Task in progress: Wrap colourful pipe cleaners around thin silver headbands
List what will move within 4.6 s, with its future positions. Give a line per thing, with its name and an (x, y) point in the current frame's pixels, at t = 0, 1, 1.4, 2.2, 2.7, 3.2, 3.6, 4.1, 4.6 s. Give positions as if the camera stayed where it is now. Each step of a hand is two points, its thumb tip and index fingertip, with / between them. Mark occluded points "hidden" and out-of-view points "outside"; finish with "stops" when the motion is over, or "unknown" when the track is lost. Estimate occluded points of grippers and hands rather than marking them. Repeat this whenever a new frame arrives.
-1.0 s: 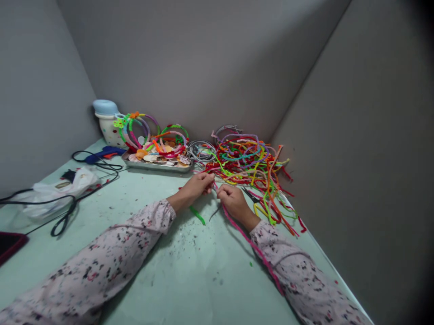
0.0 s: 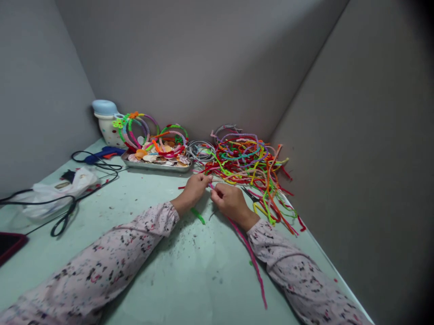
long pink pipe cleaner: (242, 237) (237, 219) (235, 230) (229, 220) (229, 228) (215, 213) (226, 214) (217, 210) (213, 200)
left hand: (214, 175)/(207, 185) (210, 174)/(213, 176) (206, 173)/(208, 176) (210, 172)/(212, 174) (208, 171)/(208, 175) (205, 169)/(205, 168) (202, 167)/(199, 170) (199, 165)/(196, 168) (190, 161)/(189, 163)
right hand: (214, 192)/(217, 198) (219, 184)/(211, 194) (210, 195)/(215, 204) (211, 189)/(214, 200) (208, 193)/(213, 201) (213, 193)/(214, 200) (210, 196)/(217, 202) (210, 198)/(214, 205) (214, 209)/(219, 212)

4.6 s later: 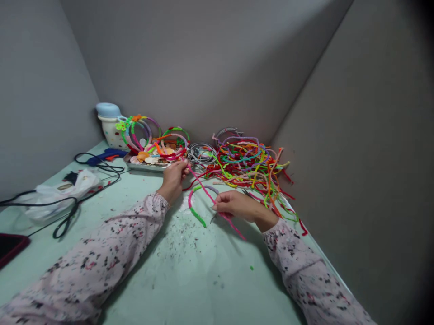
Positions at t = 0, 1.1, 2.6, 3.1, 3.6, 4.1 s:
long pink pipe cleaner: (213, 200) (219, 199) (180, 242) (179, 244) (169, 242) (165, 243)
left hand: (190, 162)/(189, 164) (190, 159)/(192, 160) (223, 188)/(222, 187) (223, 188)/(221, 190) (222, 191)/(220, 193) (223, 191)/(219, 194)
right hand: (214, 209)/(219, 213) (226, 213)/(227, 214) (225, 183)/(220, 184) (225, 185)/(222, 188) stops

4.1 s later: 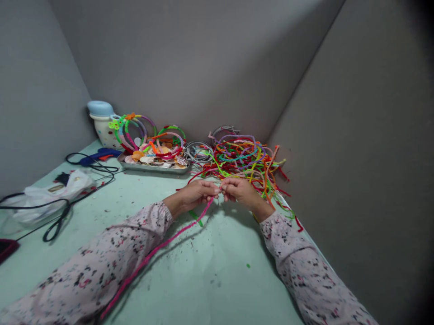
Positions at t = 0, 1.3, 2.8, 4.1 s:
long pink pipe cleaner: (163, 246) (197, 239) (270, 161) (244, 175)
silver headband partly wrapped in green and pink: (195, 215) (195, 215) (198, 204) (207, 174)
left hand: (222, 192)/(218, 194) (211, 177)/(209, 174) (217, 195)/(213, 197) (216, 191)/(215, 192)
right hand: (223, 188)/(221, 191) (210, 198)/(216, 206) (257, 164)/(255, 169) (230, 172)/(230, 176)

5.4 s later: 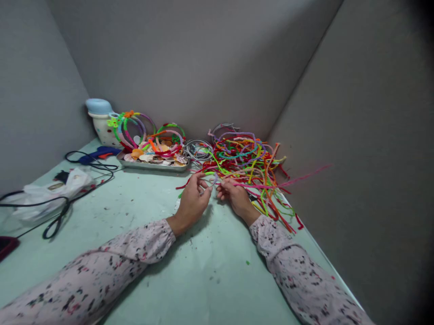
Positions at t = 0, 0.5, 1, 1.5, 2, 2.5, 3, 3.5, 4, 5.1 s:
long pink pipe cleaner: (271, 187) (268, 187) (271, 197) (271, 223) (277, 227) (276, 226) (263, 238) (260, 248) stops
left hand: (211, 188)/(206, 176) (209, 188)/(213, 187) (209, 188)/(212, 188) (209, 188)/(208, 187) (209, 187)/(214, 189) (207, 186)/(213, 184) stops

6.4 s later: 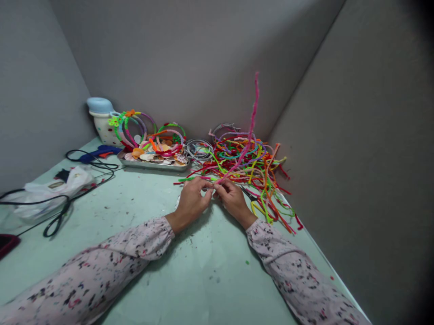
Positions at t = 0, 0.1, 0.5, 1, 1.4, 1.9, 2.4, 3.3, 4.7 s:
long pink pipe cleaner: (252, 129) (242, 129) (241, 129) (226, 136) (223, 139) (216, 141) (208, 146) (198, 160) (194, 159)

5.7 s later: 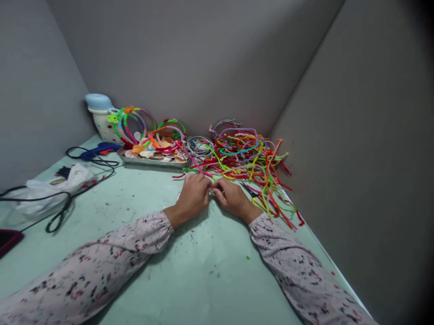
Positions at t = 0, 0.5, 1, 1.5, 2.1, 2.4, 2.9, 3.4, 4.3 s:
long pink pipe cleaner: (191, 155) (192, 156) (191, 157) (193, 158) (204, 149) (199, 150) (198, 150) (199, 152) (204, 152)
left hand: (208, 188)/(211, 189) (207, 189)/(211, 189) (208, 189)/(212, 190) (209, 187)/(213, 177) (213, 186)/(216, 187) (211, 184)/(214, 188) (210, 187)/(212, 188) stops

